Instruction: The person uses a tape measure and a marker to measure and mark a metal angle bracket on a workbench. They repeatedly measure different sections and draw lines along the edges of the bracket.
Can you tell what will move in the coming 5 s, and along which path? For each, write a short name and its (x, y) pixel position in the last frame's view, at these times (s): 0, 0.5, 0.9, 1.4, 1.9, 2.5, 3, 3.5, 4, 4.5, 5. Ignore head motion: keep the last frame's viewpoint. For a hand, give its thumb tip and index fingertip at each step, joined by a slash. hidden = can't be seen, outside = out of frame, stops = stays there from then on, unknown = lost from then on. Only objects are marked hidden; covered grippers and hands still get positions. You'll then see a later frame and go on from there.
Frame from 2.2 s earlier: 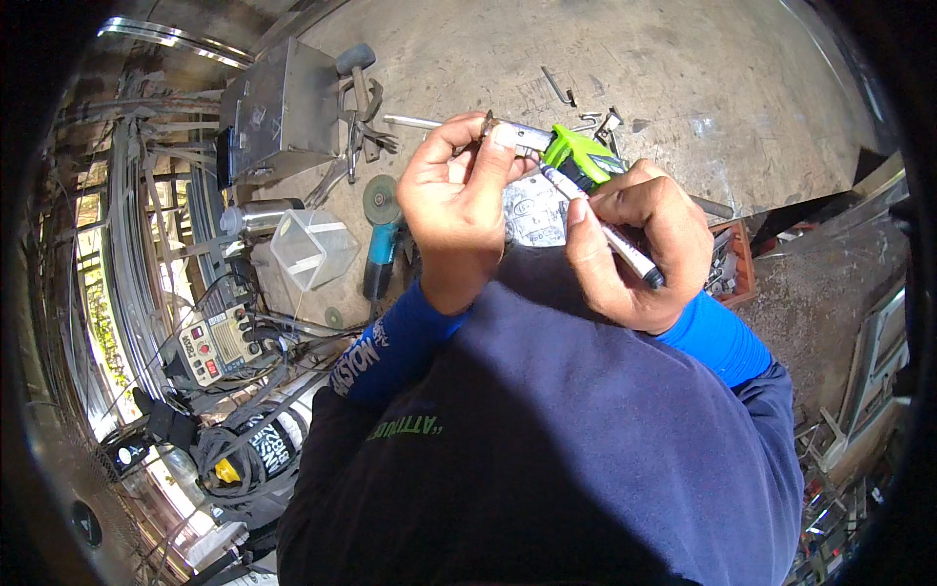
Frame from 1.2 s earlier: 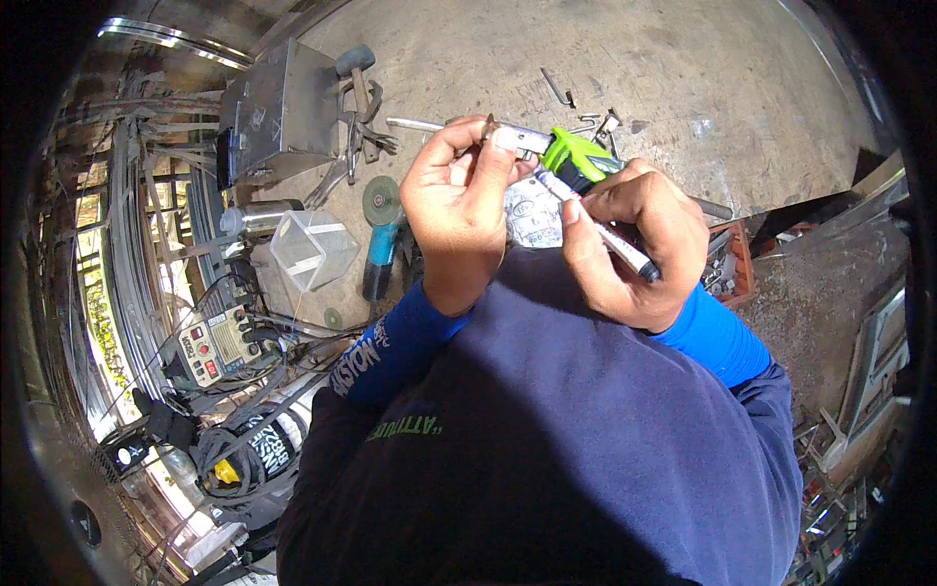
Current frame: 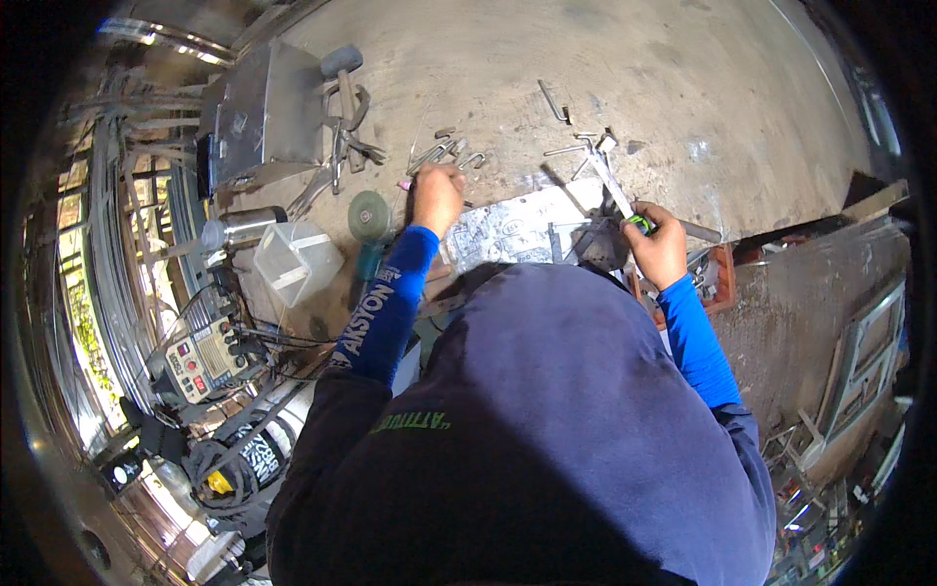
green tape measure: (641, 223) (675, 247) (681, 263) (634, 219) (625, 250) (617, 264) (591, 246) (590, 245) (600, 246) stops
white marker with black end: hidden hidden hidden hidden hidden (621, 202) (605, 188) (618, 225) (619, 321) (635, 308) (633, 303)
small metal bracket with rod: (553, 103) (557, 104) (566, 115) (525, 167) (476, 216) (485, 247) (501, 260) (488, 266) (476, 321) (486, 355) (483, 351)
left hand: (462, 181)/(458, 176) (566, 128)/(549, 108) (535, 122)/(539, 122) (529, 200)/(534, 162) (532, 205)/(509, 165) (508, 202)/(512, 177) (513, 203)/(521, 187) (505, 204)/(513, 189) (488, 210)/(492, 190) (497, 219)/(483, 190) (495, 219)/(482, 190)
right hand: (627, 224)/(633, 209) (664, 244)/(672, 230) (669, 258)/(677, 244) (616, 219)/(623, 197) (615, 251)/(618, 222) (605, 268)/(606, 221) (574, 260)/(589, 196) (572, 256)/(602, 201) (583, 312)/(607, 297) (594, 283)/(621, 283) (594, 279)/(617, 278)

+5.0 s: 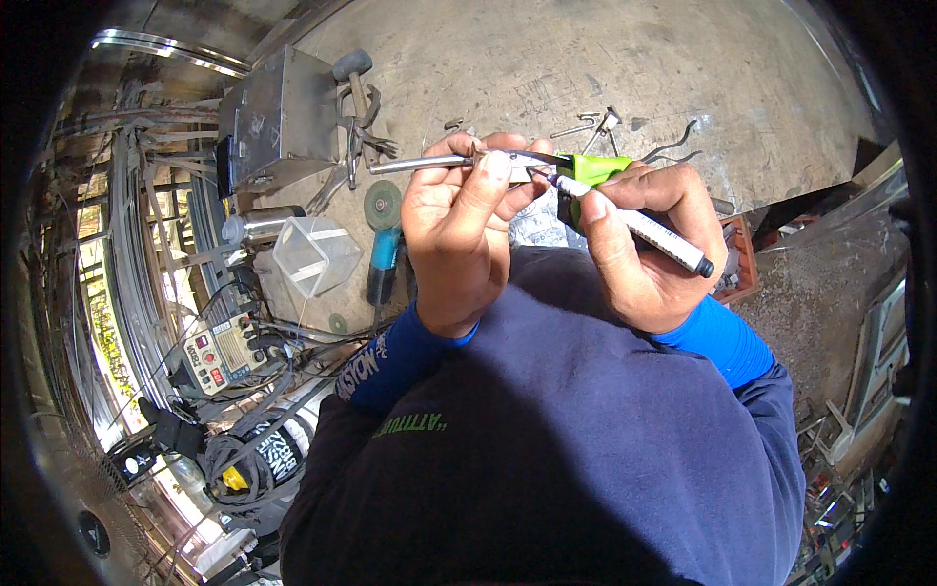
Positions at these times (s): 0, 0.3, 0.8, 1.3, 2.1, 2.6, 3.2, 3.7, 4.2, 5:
green tape measure: (593, 177) (593, 177) (592, 178) (590, 177) (602, 193) (661, 208) (668, 254) (617, 189) (619, 205) (601, 231)
white marker with black end: (632, 224) (631, 223) (636, 223) (636, 227) (600, 154) hidden hidden hidden (588, 153) (630, 222)
small metal bracket with rod: (439, 161) (439, 163) (438, 164) (439, 163) (503, 160) hidden hidden hidden hidden hidden
small metal bracket with rod: (574, 129) (574, 129) (574, 129) (574, 129) (574, 129) (574, 129) (574, 134) (513, 169) (521, 219) (504, 224)
left hand: (490, 162)/(476, 140) (492, 162)/(477, 142) (492, 164)/(475, 144) (493, 160)/(479, 141) (537, 173)/(528, 162) (506, 142)/(484, 118) (560, 134)/(557, 138) (511, 184)/(526, 146) (521, 220)/(561, 190) (534, 232)/(555, 213)
right hand: (589, 203)/(612, 201) (589, 203)/(612, 201) (592, 203)/(615, 201) (599, 207)/(615, 204) (592, 201)/(593, 171) (648, 210)/(658, 190) (656, 254)/(668, 236) (603, 195)/(601, 162) (623, 209)/(591, 182) (605, 250)/(576, 185)

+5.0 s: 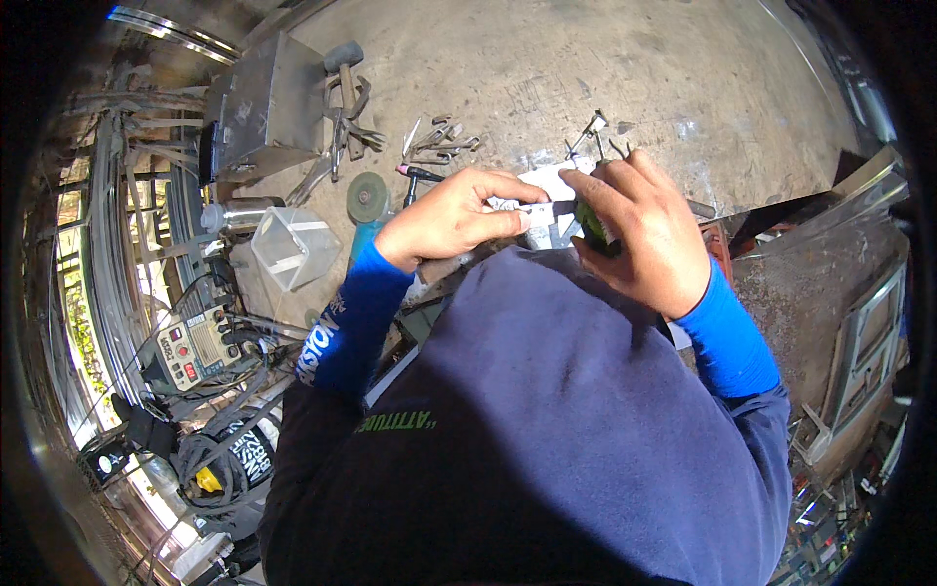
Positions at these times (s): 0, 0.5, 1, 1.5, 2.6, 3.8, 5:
green tape measure: (593, 224) (582, 262) (578, 250) (573, 245) (572, 245) (567, 258) (701, 269)
white marker with black end: (624, 215) (651, 267) (604, 294) (595, 286) (596, 284) (541, 231) hidden
small metal bracket with rod: (508, 207) (502, 240) (505, 235) (502, 235) (503, 235) (495, 247) hidden
left hand: (525, 224)/(546, 207) (509, 265)/(528, 248) (511, 259)/(530, 243) (508, 258)/(531, 241) (517, 259)/(534, 240) (509, 267)/(530, 258) (565, 149)/(554, 143)
right hand: (597, 243)/(572, 177) (616, 259)/(617, 223) (589, 288)/(602, 293) (577, 283)/(596, 284) (578, 278)/(592, 282) (548, 282)/(546, 236) (688, 256)/(688, 248)

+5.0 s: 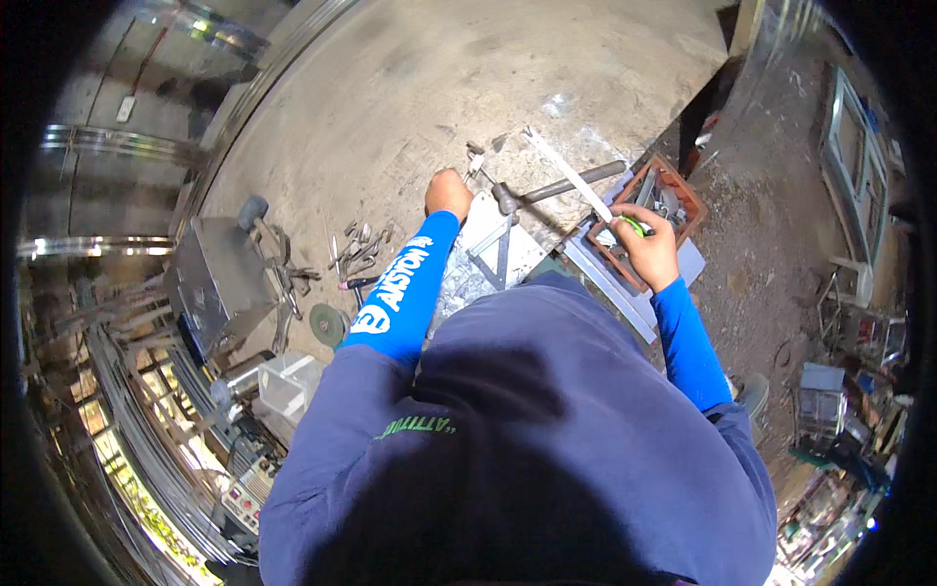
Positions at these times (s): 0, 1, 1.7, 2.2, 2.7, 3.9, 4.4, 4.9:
green tape measure: (632, 226) (513, 177) (489, 190) (489, 192) (490, 266) (457, 304) stops
white marker with black end: hidden (482, 155) (460, 155) (469, 151) (459, 224) (485, 342) stops
small metal bracket with rod: (471, 168) (385, 307) (378, 364) (369, 362) (374, 343) (393, 351) stops
left hand: (467, 184)/(456, 183) (407, 321)/(412, 279) (409, 351)/(432, 317) (406, 330)/(422, 317) (414, 347)/(426, 338) (433, 358)/(441, 347) stops
right hand: (613, 222)/(611, 213) (510, 189)/(489, 177) (501, 191)/(465, 181) (505, 192)/(467, 179) (492, 281)/(456, 247) (469, 347)/(464, 341) stops

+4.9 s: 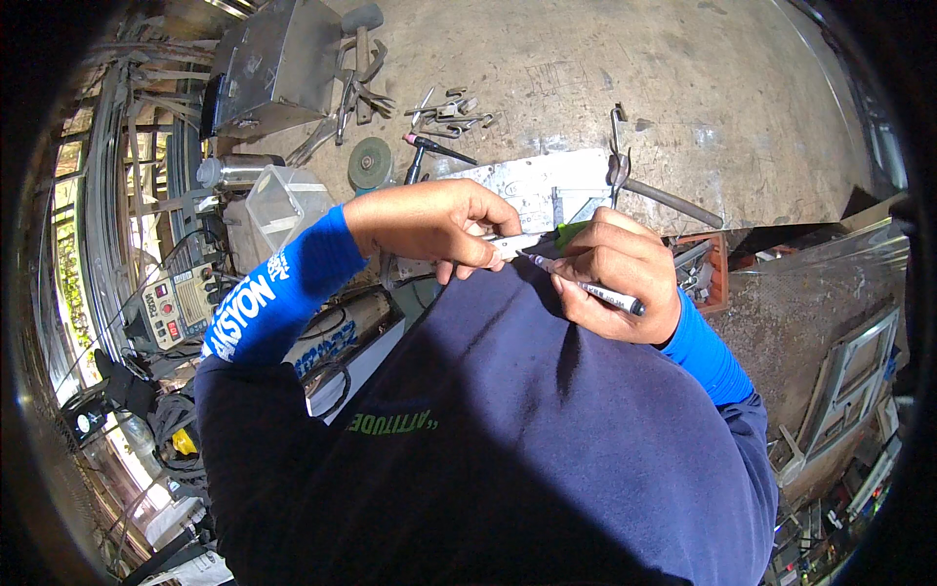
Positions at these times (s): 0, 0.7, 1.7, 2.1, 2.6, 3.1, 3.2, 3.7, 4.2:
green tape measure: (572, 233) (571, 236) (619, 204) (667, 240) (687, 294) (672, 206) (653, 198) (627, 198) (615, 236)
white marker with black end: (589, 284) (590, 285) (611, 194) (652, 226) (678, 280) (663, 166) (637, 158) (599, 151) (617, 241)
small metal bracket with rod: (486, 236) (486, 238) (470, 136) hidden hidden hidden hidden hidden hidden
small metal bracket with rod: (615, 125) (615, 125) (615, 125) (615, 125) (619, 98) (545, 163) (518, 177) (468, 216) (504, 212)
left hand: (501, 270)/(512, 263) (501, 273)/(511, 265) (474, 154)/(477, 128) (594, 116)/(572, 111) (617, 108)/(605, 94) (550, 152)/(573, 152) (533, 155)/(560, 163) (514, 227)/(544, 213) (515, 245)/(530, 239)
right hand: (562, 282)/(569, 273) (567, 282)/(571, 273) (608, 204)/(606, 196) (656, 233)/(657, 227) (679, 282)/(680, 277) (659, 200)/(656, 181) (639, 193)/(632, 174) (610, 194)/(600, 173) (600, 226)/(595, 207)

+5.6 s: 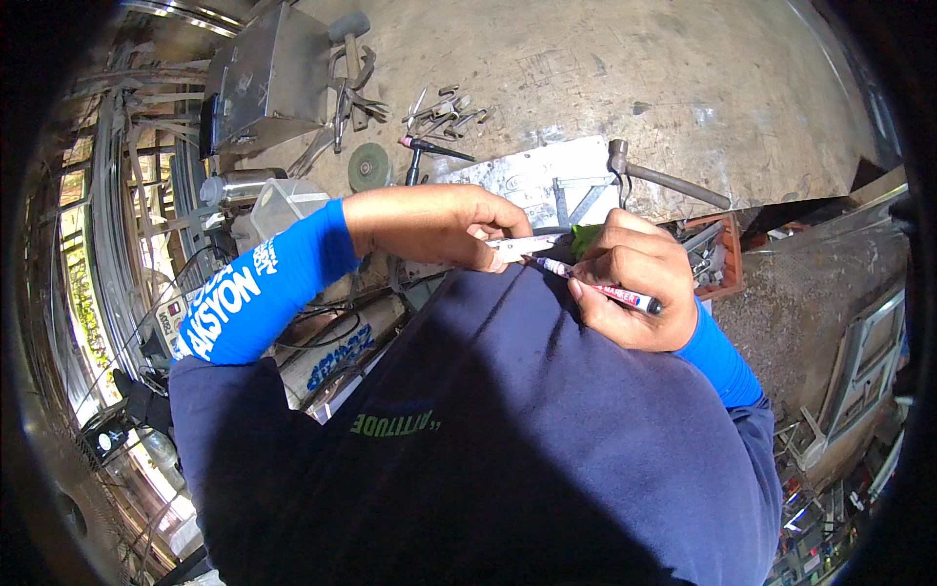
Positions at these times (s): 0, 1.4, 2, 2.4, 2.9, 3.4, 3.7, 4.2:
green tape measure: (587, 239) (584, 238) (590, 244) (584, 211) (639, 113) (649, 100) stops
white marker with black end: (597, 286) (598, 280) (616, 226) (557, 176) hidden hidden hidden (596, 172)
small metal bracket with rod: (498, 243) (499, 240) (499, 235) (493, 197) (400, 232) (460, 227) (409, 265) (440, 188)
metal triangle square: (575, 201) (575, 201) (575, 201) (575, 201) (575, 201) (564, 171) (521, 188) (430, 257)
left hand: (509, 277)/(525, 267) (512, 275)/(525, 268) (518, 270)/(531, 263) (515, 231)/(521, 206) (419, 233)/(418, 223) (484, 240)/(479, 206) (428, 257)/(415, 217) (482, 289)/(466, 129)
right hand: (584, 286)/(593, 283) (582, 278)/(596, 281) (588, 248)/(587, 212) (570, 220)/(565, 187) (626, 113)/(624, 96) (595, 175)/(579, 157) (570, 161)/(565, 137) (542, 183)/(531, 163)

